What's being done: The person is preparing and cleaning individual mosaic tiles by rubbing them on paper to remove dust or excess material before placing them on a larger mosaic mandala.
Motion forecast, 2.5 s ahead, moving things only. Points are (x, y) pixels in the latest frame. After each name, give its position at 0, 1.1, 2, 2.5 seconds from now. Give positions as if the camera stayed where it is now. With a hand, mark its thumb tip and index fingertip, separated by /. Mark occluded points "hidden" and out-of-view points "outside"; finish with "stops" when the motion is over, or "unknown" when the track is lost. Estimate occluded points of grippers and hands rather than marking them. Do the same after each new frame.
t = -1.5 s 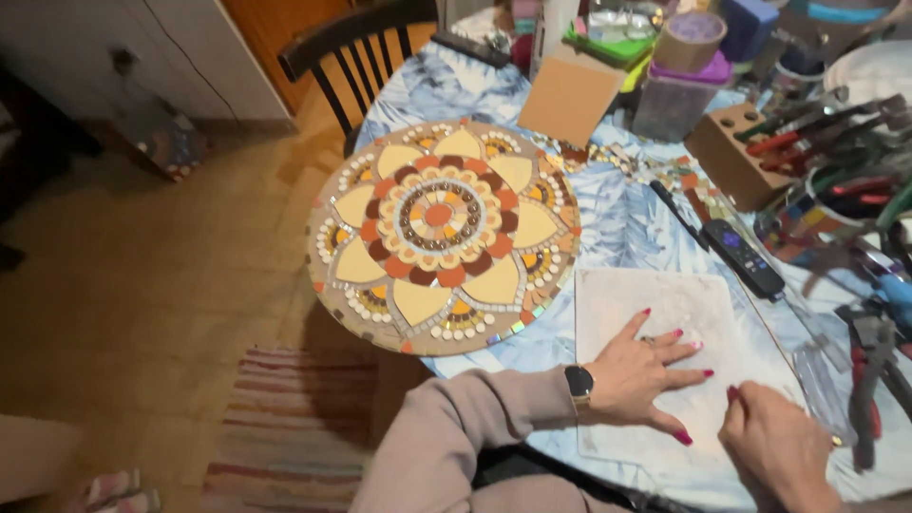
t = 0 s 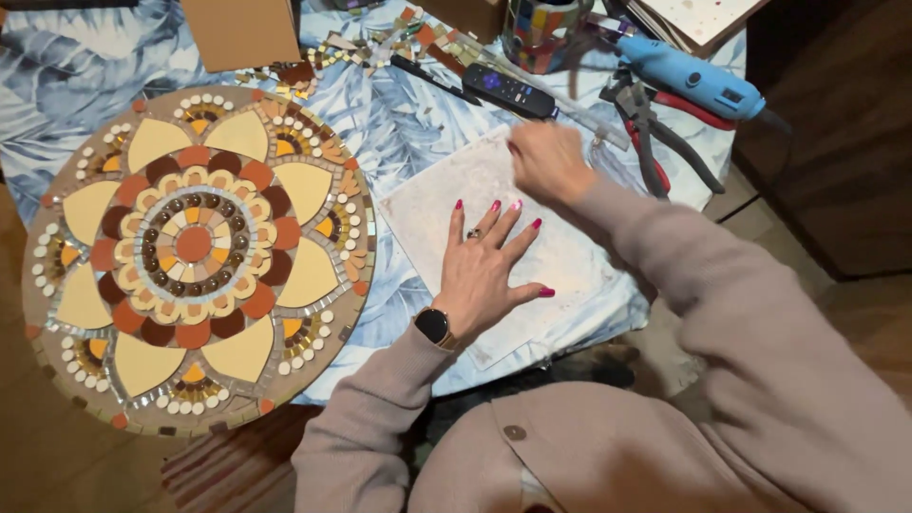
small mosaic tile: hidden (543, 191) (571, 222) (563, 223)
right hand: (520, 159)/(527, 162) (543, 195)/(552, 197) (574, 208)/(573, 225) (564, 213)/(567, 222)

